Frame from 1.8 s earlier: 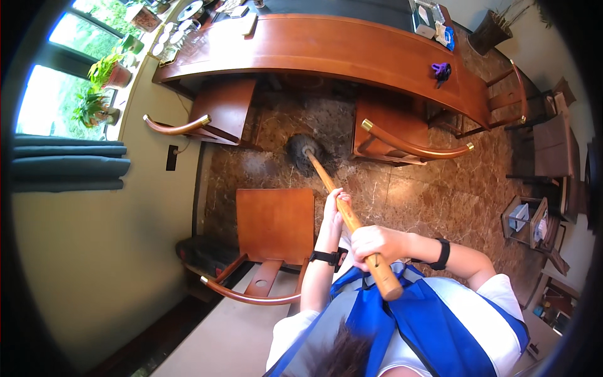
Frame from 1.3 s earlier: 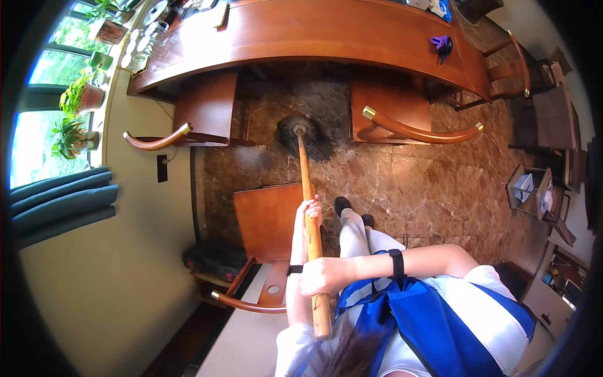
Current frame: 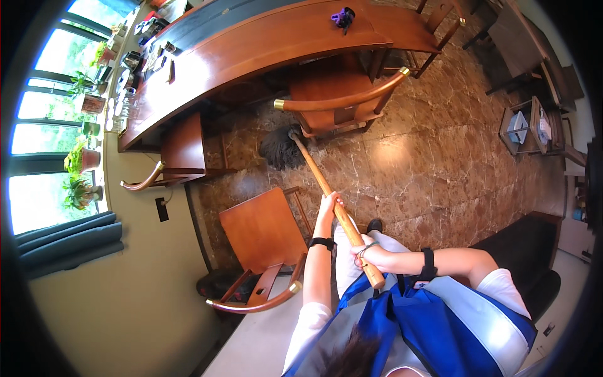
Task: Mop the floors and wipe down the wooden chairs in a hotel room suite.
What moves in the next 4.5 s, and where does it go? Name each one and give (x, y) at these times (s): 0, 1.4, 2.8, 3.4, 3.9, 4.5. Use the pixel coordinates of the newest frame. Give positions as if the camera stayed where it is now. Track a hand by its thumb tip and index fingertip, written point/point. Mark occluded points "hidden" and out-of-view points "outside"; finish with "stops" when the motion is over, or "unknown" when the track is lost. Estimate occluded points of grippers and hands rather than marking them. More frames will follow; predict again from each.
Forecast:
string mop with wooden handle: (318, 175) (376, 186) (387, 182) (368, 159) (376, 110) (392, 105)
wooden chair with curved backrest: (264, 245) (264, 245) (265, 248) (253, 227) (244, 166) (229, 135)
left hand: (339, 194)/(336, 195) (403, 197)/(402, 201) (249, 307)/(251, 308) (224, 263)/(220, 263) (200, 173)/(193, 177) (197, 139)/(193, 141)
right hand: (351, 251)/(353, 244) (452, 225)/(445, 225) (415, 178)/(423, 177) (384, 162)/(390, 160) (387, 113)/(394, 113) (415, 110)/(419, 113)

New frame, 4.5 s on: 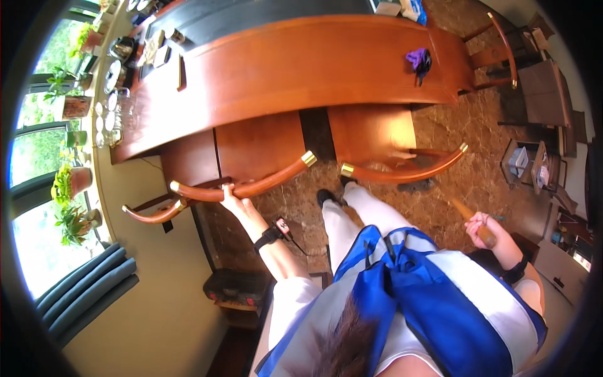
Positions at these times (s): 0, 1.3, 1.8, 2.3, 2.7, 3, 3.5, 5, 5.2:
string mop with wooden handle: (454, 202) (491, 222) (515, 224) (496, 247) (479, 260) (486, 262) (485, 252) (421, 173) (434, 179)
wooden chair with curved backrest: (377, 143) (375, 134) (368, 147) (350, 225) (332, 258) (332, 258) (333, 252) stops
left hand: (233, 186)/(226, 186) (409, 184)/(409, 165) (391, 205)/(397, 195) (357, 287)/(360, 283) (342, 319)/(343, 317) (348, 319)/(346, 316) (476, 240)/(478, 238) (436, 195)/(430, 195) (458, 209)/(451, 209)
right hand: (471, 217)/(473, 221) (514, 245)/(506, 235) (536, 237)/(530, 229) (525, 250)/(517, 242) (509, 255)/(501, 258) (520, 241)/(516, 246) (512, 293)/(509, 271) (472, 246)/(472, 242) (487, 260)/(488, 254)

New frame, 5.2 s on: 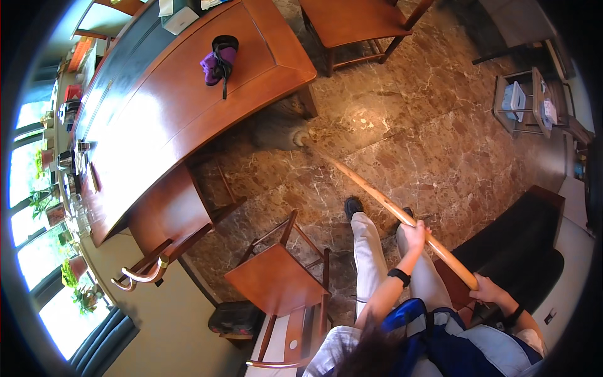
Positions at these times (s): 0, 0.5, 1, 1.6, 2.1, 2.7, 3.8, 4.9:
string mop with wooden handle: (367, 188) (341, 173) (426, 217) (491, 215) (492, 195) (469, 228) (518, 230) (506, 256)
left hand: (418, 218)/(408, 220) (361, 178)/(353, 181) (442, 231)/(438, 234) (496, 252)/(489, 248) (490, 211)/(484, 209) (459, 235)/(457, 237) (489, 238)/(486, 228) (311, 364)/(311, 353)
right hand: (468, 292)/(472, 280) (418, 263)/(420, 253) (496, 288)/(497, 283) (498, 319)/(498, 312) (505, 287)/(503, 277) (495, 295)/(489, 290) (502, 296)/(502, 291) (497, 280)/(496, 283)

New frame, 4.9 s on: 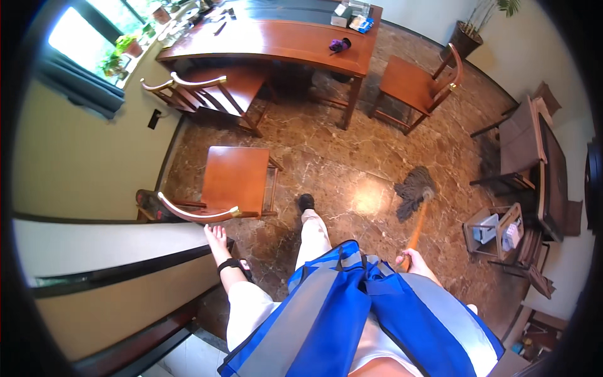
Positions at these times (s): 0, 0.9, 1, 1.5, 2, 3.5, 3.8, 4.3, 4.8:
string mop with wooden handle: (418, 224) (394, 171) (394, 169) (413, 129) (427, 120) (439, 152) (443, 186) (456, 222) (487, 193)
wooden chair with curved backrest: (232, 187) (232, 170) (233, 163) (269, 135) (299, 100) stops
left hand: (207, 224)/(212, 225) (202, 183)/(202, 186) (203, 170)/(203, 173) (236, 122)/(235, 118) (267, 81)/(263, 84) (274, 100)/(286, 103) (362, 161)/(365, 168) (427, 224)/(422, 229) (453, 113)/(442, 106)
right hand: (405, 252)/(404, 256) (381, 189)/(380, 192) (378, 185)/(378, 188) (394, 137)/(394, 140) (408, 124)/(407, 127) (424, 173)/(423, 177) (423, 222)/(424, 227) (433, 268)/(432, 268) (488, 232)/(487, 233)

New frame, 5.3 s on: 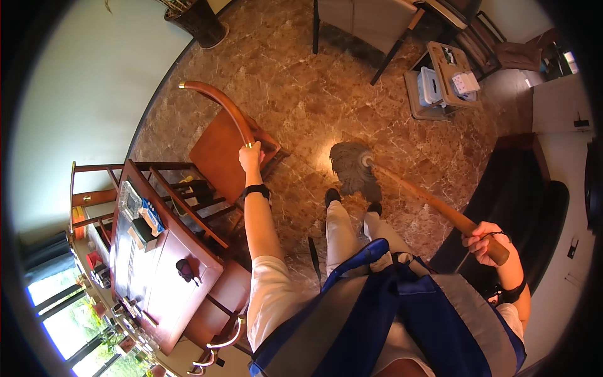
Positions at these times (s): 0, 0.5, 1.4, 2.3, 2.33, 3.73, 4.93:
string mop with wooden handle: (419, 193) (442, 196) (444, 225) (451, 206) (449, 204) (276, 168) (457, 189)
wooden chair with curved backrest: (229, 151) (247, 182) (307, 253) (307, 264) stops
left hand: (258, 143)/(257, 147) (268, 232)/(259, 230) (306, 334)/(305, 333) (458, 210)/(459, 214) (459, 203)/(462, 208) (306, 166)/(305, 171) (470, 197)/(471, 200)
right hand: (478, 229)/(469, 236) (498, 210)/(491, 220) (503, 216)/(495, 226) (510, 249)/(508, 242) (513, 247)/(511, 239) (330, 180)/(333, 178) (539, 237)/(536, 232)

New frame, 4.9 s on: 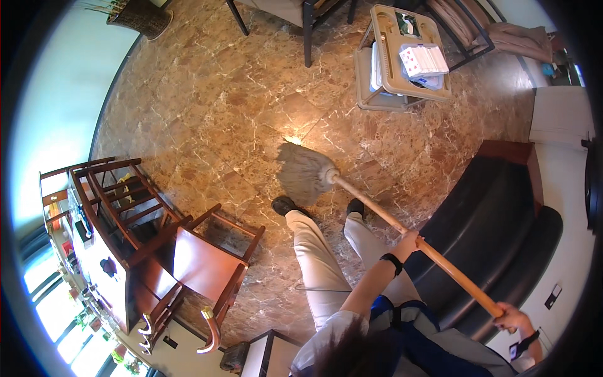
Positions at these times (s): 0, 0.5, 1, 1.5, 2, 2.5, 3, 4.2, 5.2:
string mop with wooden handle: (388, 219) (319, 168) (178, 147) (124, 136) (99, 132) (79, 128) (67, 128) (62, 166) (66, 158)
left hand: (414, 228)/(414, 231) (343, 171)/(344, 175) (210, 140)/(211, 144) (146, 132)/(146, 135) (114, 122)/(114, 123) (89, 116)/(89, 118) (77, 116)/(77, 116) (67, 155)/(66, 155) (66, 140)/(67, 140)
right hand: (492, 323)/(492, 312) (449, 276)/(450, 255) (237, 193)/(237, 172) (146, 154)/(148, 142) (105, 133)/(112, 124) (75, 116)/(79, 113) (62, 104)/(65, 102) (57, 143)/(59, 141) (54, 128)/(56, 125)

